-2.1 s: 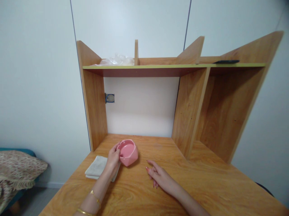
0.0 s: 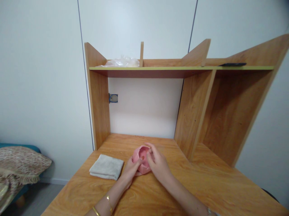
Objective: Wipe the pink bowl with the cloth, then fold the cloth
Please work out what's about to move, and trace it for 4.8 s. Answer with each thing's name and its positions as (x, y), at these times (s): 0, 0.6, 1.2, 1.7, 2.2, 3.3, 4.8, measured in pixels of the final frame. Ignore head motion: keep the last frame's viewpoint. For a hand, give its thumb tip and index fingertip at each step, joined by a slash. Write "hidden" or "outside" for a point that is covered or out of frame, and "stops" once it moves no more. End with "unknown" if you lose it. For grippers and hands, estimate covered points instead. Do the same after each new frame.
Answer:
light gray cloth: (107, 167) (129, 143) (145, 127) (167, 150) (170, 153) (176, 167) (156, 163)

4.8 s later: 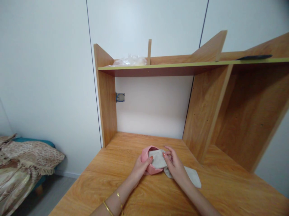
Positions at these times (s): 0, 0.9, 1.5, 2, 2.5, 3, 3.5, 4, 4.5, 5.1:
pink bowl: (150, 160) (151, 161) (154, 162) (154, 162) (154, 162) (157, 165) (157, 164) (156, 155) (156, 158) (155, 159)
light gray cloth: (163, 163) (166, 164) (167, 165) (166, 164) (165, 164) (169, 157) (167, 160) (164, 163) stops
left hand: (153, 157)/(151, 153) (155, 160)/(150, 153) (159, 169)/(154, 155) (157, 169)/(153, 155) (158, 169)/(153, 154) (158, 174)/(154, 155) (160, 171)/(149, 150) (162, 170)/(154, 156) (158, 171)/(152, 156) (157, 170)/(150, 154)

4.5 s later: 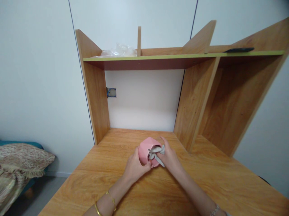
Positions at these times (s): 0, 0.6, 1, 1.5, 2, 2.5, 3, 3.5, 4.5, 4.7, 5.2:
left hand: (150, 163)/(144, 149) (149, 162)/(143, 148) (149, 163)/(144, 147) (149, 158)/(142, 143) (152, 160)/(143, 149) (154, 167)/(146, 149) (150, 164)/(141, 144) (155, 163)/(142, 143) (153, 160)/(143, 154) (153, 163)/(146, 155) (150, 166)/(143, 147)
right hand: (158, 151)/(160, 138) (151, 156)/(160, 138) (157, 151)/(159, 136) (160, 150)/(162, 136) (152, 152)/(162, 138) (157, 152)/(163, 136) (157, 153)/(160, 135) (158, 147)/(162, 139) (148, 151)/(148, 149) (152, 152)/(152, 149) (158, 152)/(162, 139)

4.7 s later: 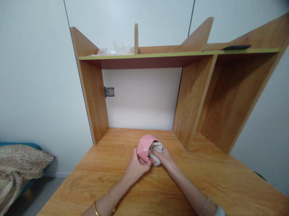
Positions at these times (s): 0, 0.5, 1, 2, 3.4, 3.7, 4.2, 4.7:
pink bowl: (147, 148) (147, 154) (146, 154) (148, 157) (147, 155) (146, 151) (147, 148) (147, 157)
light gray cloth: (156, 152) (157, 151) (155, 153) (156, 153) (156, 161) stops
left hand: (151, 161)/(144, 154) (149, 164)/(141, 146) (146, 162)/(140, 145) (149, 164)/(142, 145) (151, 167)/(143, 144) (146, 157)/(137, 140) (151, 160)/(143, 147) (147, 164)/(144, 147)
right hand: (151, 150)/(151, 148) (157, 151)/(160, 138) (148, 157)/(148, 148) (156, 154)/(155, 140) (157, 152)/(158, 136) (158, 152)/(158, 137) (156, 150)/(160, 137) (157, 152)/(159, 135)

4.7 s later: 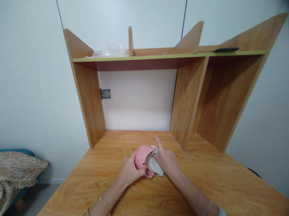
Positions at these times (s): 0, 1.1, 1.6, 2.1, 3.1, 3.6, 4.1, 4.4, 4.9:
pink bowl: (144, 159) (133, 147) (127, 141) (140, 147) (171, 147) stops
light gray cloth: (154, 162) (155, 155) (140, 155) (140, 154) (140, 154) (140, 153) (140, 152) (142, 152) (144, 161)
left hand: (145, 166)/(142, 149) (128, 146)/(130, 152) (124, 144)/(124, 148) (140, 152)/(133, 150) (136, 154)/(136, 152) (140, 160)/(139, 151) (133, 154)/(135, 151) (134, 152)/(135, 148) (133, 150)/(136, 147)
right hand: (155, 153)/(156, 136) (160, 148)/(163, 145) (147, 153)/(147, 156) (148, 150)/(148, 142) (178, 145)/(176, 141) (178, 143)/(179, 141) (158, 148)/(155, 145) (153, 153)/(150, 148) (150, 149)/(149, 146)

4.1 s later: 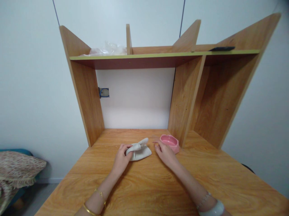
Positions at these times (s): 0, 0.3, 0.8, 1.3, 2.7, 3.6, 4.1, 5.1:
light gray cloth: (139, 150) (140, 150) (142, 158) (146, 163) (136, 153) (133, 159) (133, 159) (135, 162)
left hand: (131, 152)/(134, 148) (132, 149)/(133, 146) (132, 147)/(134, 145) (133, 147)/(131, 144) (113, 137)/(113, 140) (106, 155)/(105, 159) (106, 158)/(105, 161) (107, 158)/(107, 158)
right hand: (156, 145)/(153, 143) (151, 150)/(149, 145) (148, 146)/(147, 144) (147, 148)/(145, 146) (154, 148)/(152, 147) (159, 157)/(156, 152) (160, 163)/(155, 156) (163, 170)/(160, 165)

